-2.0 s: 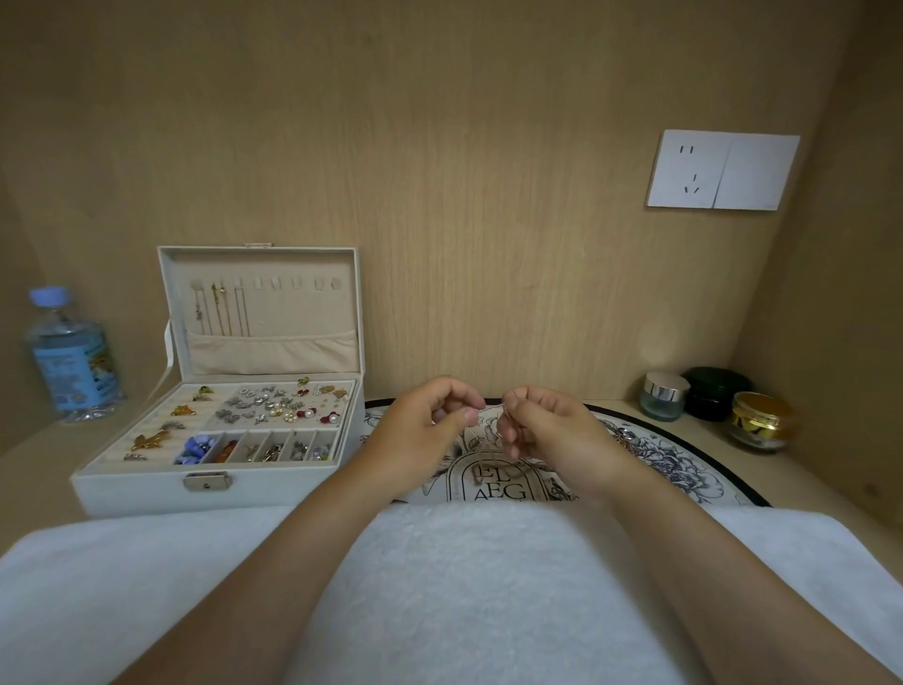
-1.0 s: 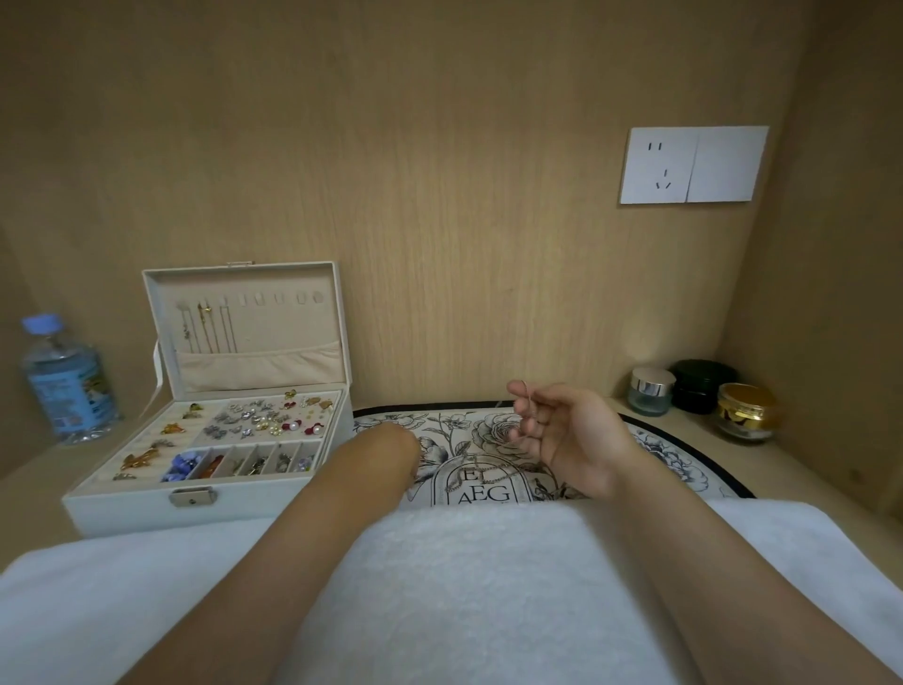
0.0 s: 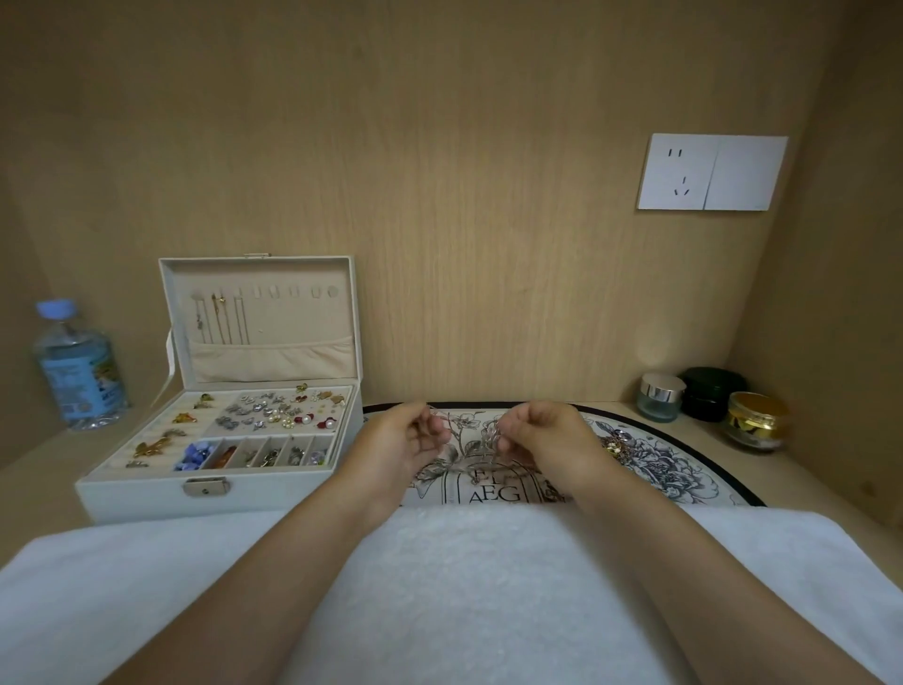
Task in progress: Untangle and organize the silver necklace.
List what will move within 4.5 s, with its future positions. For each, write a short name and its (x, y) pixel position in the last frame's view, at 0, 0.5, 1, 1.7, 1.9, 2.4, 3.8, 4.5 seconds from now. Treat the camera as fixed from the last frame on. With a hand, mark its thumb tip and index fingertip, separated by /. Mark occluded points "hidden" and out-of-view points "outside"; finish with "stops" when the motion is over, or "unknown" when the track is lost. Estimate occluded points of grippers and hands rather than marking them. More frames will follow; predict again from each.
silver chain necklace: (476, 441) (480, 435) (487, 428) (463, 450) (443, 441) (411, 464) (470, 466) (500, 423)
left hand: (430, 408)/(439, 419) (452, 435)/(486, 439) (488, 434)/(494, 447) (453, 425)/(456, 416) (419, 417)/(436, 423) (379, 433)/(384, 440) (425, 369)/(419, 388) (443, 433)/(436, 440)
right hand: (503, 424)/(499, 437) (486, 401)/(488, 417) (496, 394)/(498, 410) (472, 442)/(478, 415) (451, 422)/(448, 424) (407, 454)/(417, 460) (470, 457)/(473, 450) (504, 379)/(503, 398)

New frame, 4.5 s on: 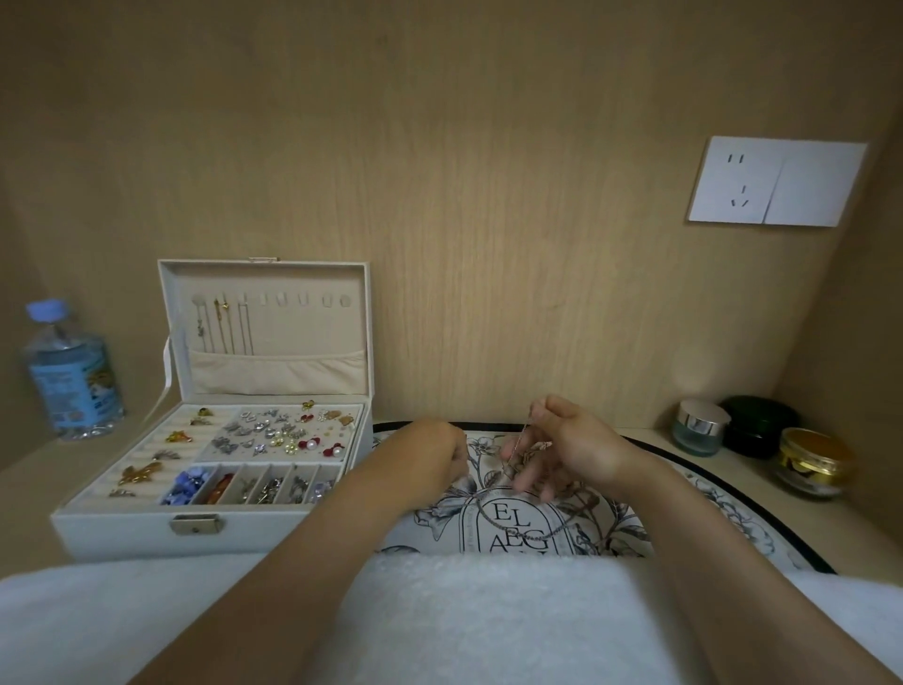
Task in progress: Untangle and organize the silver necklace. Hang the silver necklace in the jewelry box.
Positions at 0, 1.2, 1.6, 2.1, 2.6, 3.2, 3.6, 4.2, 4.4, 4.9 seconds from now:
silver chain necklace: (525, 455) (512, 429) (496, 428) (476, 402) (427, 352) (240, 376) (254, 394) (250, 310) (252, 312) (250, 320)
left hand: (461, 463)/(453, 469) (418, 386)/(421, 399) (472, 435)/(476, 413) (464, 402)/(472, 409) (420, 336)/(420, 351) (227, 261)/(215, 275) (243, 279)/(226, 302) (244, 315)/(254, 323) (232, 334)/(261, 319) (245, 358)/(271, 347)
right hand: (531, 405)/(529, 427) (542, 395)/(534, 412) (508, 398)/(507, 415) (480, 397)/(479, 411) (441, 339)/(428, 352) (251, 258)/(265, 264) (266, 272)/(272, 284) (254, 308)/(259, 318) (236, 326)/(230, 341) (248, 334)/(252, 353)

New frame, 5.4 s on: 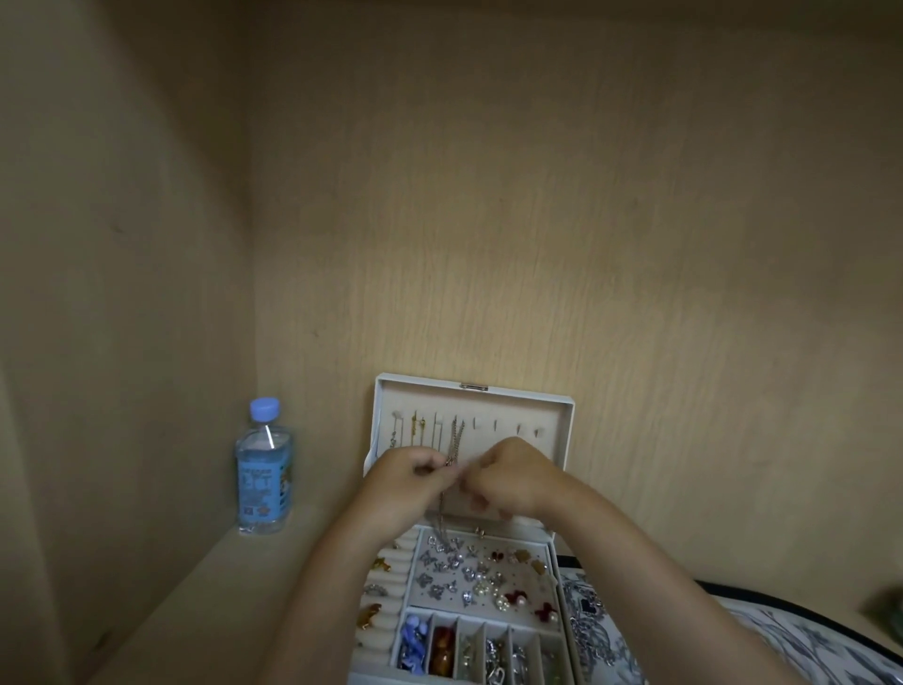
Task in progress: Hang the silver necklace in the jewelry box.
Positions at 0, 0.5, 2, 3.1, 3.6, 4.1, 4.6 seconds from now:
silver necklace with black pendant: hidden hidden (662, 655) (731, 625) (662, 628) (655, 623) (709, 625)
left hand: (458, 464)/(458, 482) (435, 471)/(445, 458) (652, 674)/(660, 674) (744, 624)/(718, 612) (621, 490)/(623, 518) (556, 451)/(570, 454) (709, 584)/(714, 579)
right hand: (463, 481)/(463, 496) (462, 441)/(466, 465) outside (730, 577)/(728, 597) (756, 568)/(753, 586) (741, 592)/(740, 622) (700, 591)/(700, 602)

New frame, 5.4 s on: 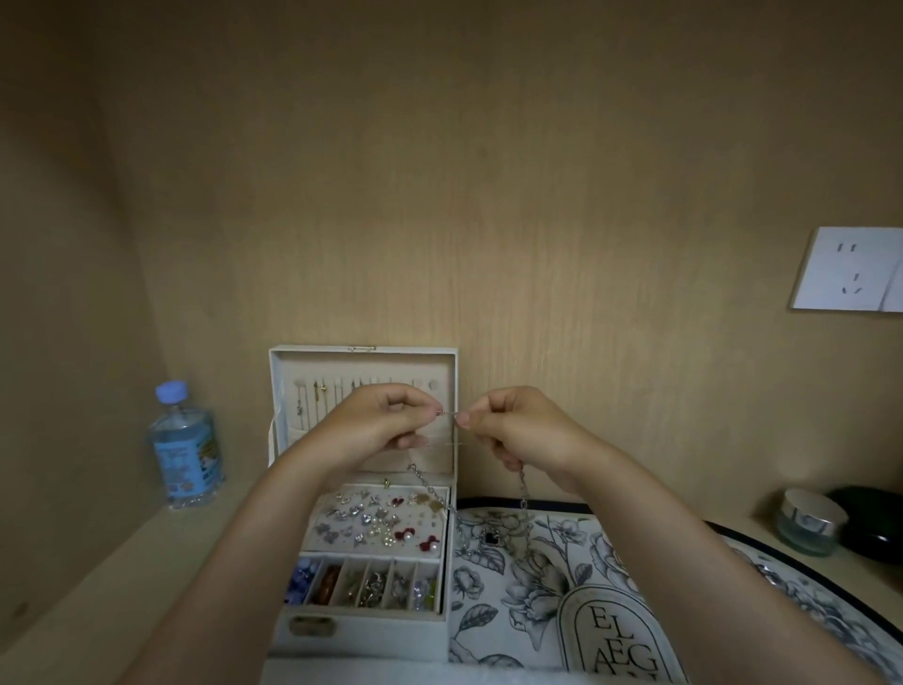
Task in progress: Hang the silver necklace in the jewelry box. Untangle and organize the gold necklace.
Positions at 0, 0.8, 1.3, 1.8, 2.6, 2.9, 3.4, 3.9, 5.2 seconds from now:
silver necklace with black pendant: (488, 525) (464, 486) (451, 469) (456, 469) (420, 436) (430, 423) (422, 426) (430, 403) (436, 412)
tangled gold necklace with pendants: (764, 590) (764, 590) (764, 590) (764, 590) (764, 590) (764, 590) (764, 590) (764, 590) (634, 597)
left hand: (436, 413)/(443, 413) (428, 396)/(424, 423) (418, 439)/(419, 413) (414, 454)/(418, 420) (416, 452)/(416, 443) (398, 455)/(418, 430) (402, 452)/(415, 437) (406, 451)/(415, 432) (628, 597)/(638, 547)
right hand: (457, 418)/(463, 428) (441, 398)/(457, 414) (460, 519)/(463, 507) (470, 509)/(482, 524) (421, 423)/(406, 415) (407, 454)/(431, 437) (430, 416)/(423, 409) (433, 441)/(412, 430) (666, 610)/(620, 578)

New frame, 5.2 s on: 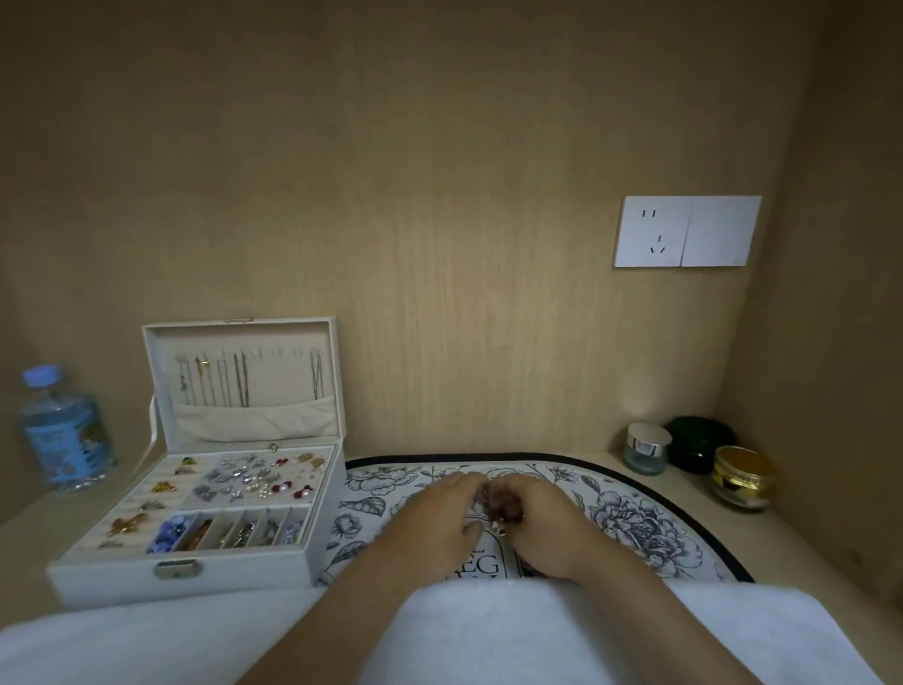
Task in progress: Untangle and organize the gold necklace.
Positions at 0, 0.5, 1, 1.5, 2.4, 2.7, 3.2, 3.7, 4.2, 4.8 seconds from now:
tangled gold necklace with pendants: (497, 523) (452, 532) (439, 525) (438, 528) (431, 522) (438, 526) (420, 518) (431, 530) (434, 516) (442, 514)
left hand: (482, 519)/(494, 478) (451, 528)/(453, 508) (415, 518)/(415, 511) (426, 514)/(426, 504) (429, 488)/(432, 497) (440, 496)/(440, 499) (425, 473)/(422, 478) (427, 509)/(429, 511) (441, 515)/(446, 508) (424, 504)/(443, 510)
right hand: (515, 527)/(479, 505) (476, 524)/(445, 514) (495, 509)/(482, 505) (476, 514)/(463, 514) (468, 472)/(462, 490) (474, 462)/(480, 504) (446, 494)/(463, 492) (497, 494)/(499, 503) (476, 478)/(490, 510) (478, 510)/(489, 514)

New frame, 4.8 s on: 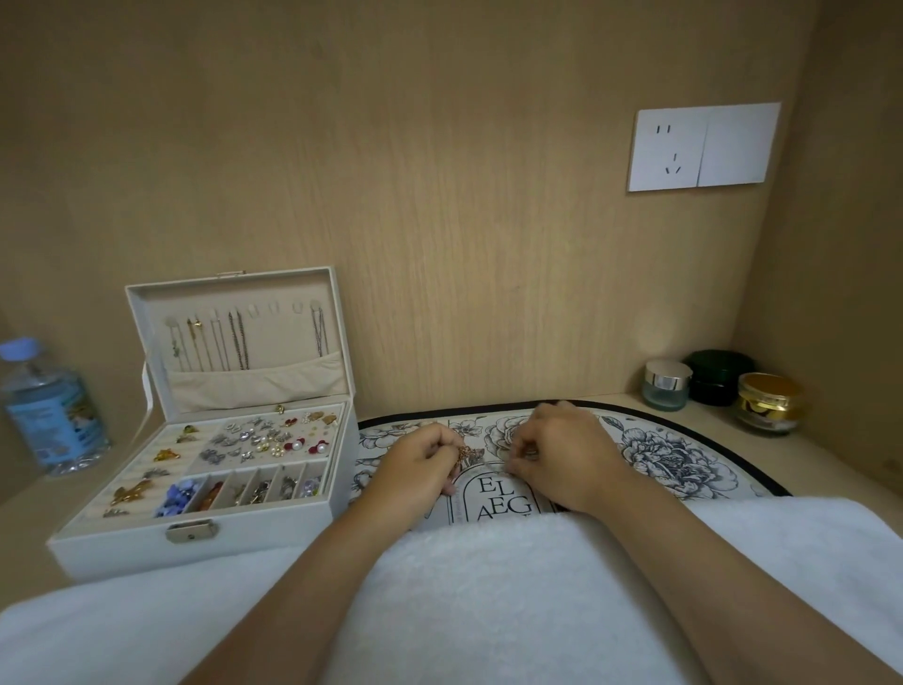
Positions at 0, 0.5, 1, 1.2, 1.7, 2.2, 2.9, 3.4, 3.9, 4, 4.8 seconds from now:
tangled gold necklace with pendants: (467, 458) (474, 451) (462, 475) (464, 475) (471, 464) (473, 476) (467, 485) (468, 492) (466, 493) (467, 492) (461, 482)
left hand: (447, 451)/(467, 454) (456, 448)/(473, 453) (470, 440)/(475, 445) (474, 447)/(478, 445) (472, 456)/(470, 459) (465, 453)/(470, 453) (471, 462)/(478, 444) (480, 449)/(487, 449) (457, 430)/(463, 434) (454, 441)/(473, 451) (468, 438)/(471, 446)
right hand: (503, 453)/(514, 457) (477, 425)/(481, 448) (479, 420)/(486, 437) (474, 439)/(475, 443) (482, 451)/(483, 469) (480, 425)/(481, 442) (482, 433)/(487, 452) (488, 425)/(485, 442) (474, 424)/(489, 458) (477, 429)/(488, 450) (511, 404)/(504, 418)

